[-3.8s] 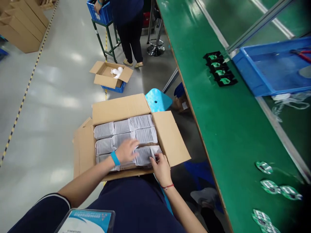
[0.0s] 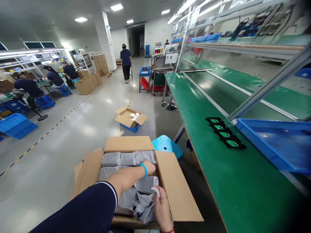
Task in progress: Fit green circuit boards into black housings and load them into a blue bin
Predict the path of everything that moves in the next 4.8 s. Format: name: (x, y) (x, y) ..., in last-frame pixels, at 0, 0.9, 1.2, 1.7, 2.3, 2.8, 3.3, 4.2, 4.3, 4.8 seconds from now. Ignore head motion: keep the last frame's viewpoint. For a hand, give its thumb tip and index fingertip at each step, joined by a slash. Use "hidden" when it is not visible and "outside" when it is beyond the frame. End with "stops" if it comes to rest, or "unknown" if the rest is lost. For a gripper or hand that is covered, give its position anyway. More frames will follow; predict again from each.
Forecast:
white wrapping sheet: (145, 194) (141, 185) (141, 183) (143, 181) (141, 173) (143, 171) (136, 170) (139, 169) (145, 164) (147, 155)
left hand: (153, 169)/(152, 170) (138, 175)/(138, 175) (140, 201)/(138, 173) (139, 189)/(137, 164) (134, 162)/(135, 166) (142, 164)/(140, 158) (117, 140)/(121, 145) (154, 172)/(154, 155) (154, 165)/(155, 155) (155, 152)/(154, 160)
right hand: (155, 191)/(152, 188) (144, 172)/(141, 172) (140, 169)/(137, 169) (147, 163)/(145, 164) (161, 170)/(158, 172) (150, 172)/(148, 170) (155, 165)/(154, 167) (146, 156)/(141, 148) (144, 164)/(147, 149) (149, 181)/(151, 172)

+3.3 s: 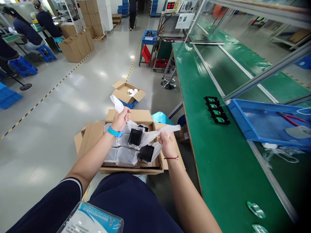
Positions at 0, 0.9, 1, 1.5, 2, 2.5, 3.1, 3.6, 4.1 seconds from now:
white wrapping sheet: (143, 135) (146, 134) (152, 130) (158, 121) (156, 122) (152, 118) (141, 123) (136, 119) (137, 129)
left hand: (128, 107)/(129, 113) (161, 135)/(160, 123) (161, 131)/(161, 123) (168, 117)/(164, 125) (165, 117)/(160, 125) (163, 106)/(159, 115) (148, 109)/(145, 115) (136, 102)/(135, 106) (142, 121)/(140, 123)
right hand: (161, 130)/(158, 133) (156, 123)/(149, 116) (153, 129)/(154, 117) (150, 145)/(151, 138) (145, 147)/(149, 139) (142, 153)/(152, 143) (157, 143)/(153, 139) (152, 145)/(149, 146) (150, 148)/(152, 144)

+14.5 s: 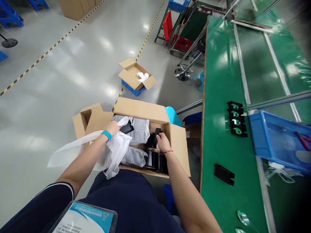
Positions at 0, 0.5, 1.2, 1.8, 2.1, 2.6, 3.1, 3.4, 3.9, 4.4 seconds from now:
white wrapping sheet: (104, 148) (105, 149) (103, 149) (108, 152) (112, 160) (112, 157) (110, 154) (111, 152) (125, 150) (207, 153)
black plastic housing: (126, 127) (127, 129) (126, 129) (128, 127) (132, 133) (135, 134) (137, 134) (137, 134) (147, 130) (245, 144)
stack of black plastic housings: (156, 162) (156, 162) (156, 162) (156, 162) (156, 162) (158, 161) (154, 156) (153, 156) (204, 157) (256, 173)
left hand: (121, 126)/(118, 127) (121, 128)/(119, 130) (119, 128)/(118, 129) (121, 130)/(118, 130) (126, 136)/(124, 137) (128, 134)/(126, 136) (131, 134)/(129, 134) (130, 134)/(129, 134) (141, 129)/(141, 126) (239, 140)/(228, 139)
right hand: (158, 135)/(158, 135) (159, 139)/(158, 139) (159, 139)/(158, 138) (157, 137)/(155, 136) (163, 153)/(163, 153) (157, 159)/(159, 161) (158, 155)/(156, 156) (153, 155)/(155, 157) (209, 159)/(204, 163) (262, 178)/(255, 179)

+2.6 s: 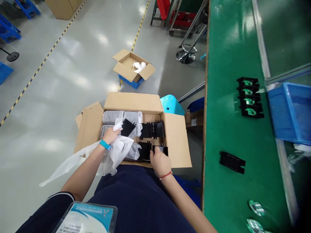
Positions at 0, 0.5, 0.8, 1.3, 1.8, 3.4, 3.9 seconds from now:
white wrapping sheet: (107, 152) (105, 149) (106, 148) (116, 144) (209, 139) hidden hidden
black plastic housing: (127, 127) (132, 127) (131, 127) (137, 122) (252, 124) (265, 126) (265, 126)
stack of black plastic housings: (154, 152) (151, 148) (150, 148) (202, 144) (276, 157) hidden (279, 162)
left hand: (121, 128)/(120, 130) (124, 127)/(123, 128) (124, 127)/(123, 128) (132, 122)/(133, 119) (249, 122)/(236, 121) unknown
right hand: (153, 151)/(155, 152) (154, 146)/(154, 147) (150, 147)/(153, 149) (207, 146)/(203, 150) (282, 163)/(275, 164) unknown

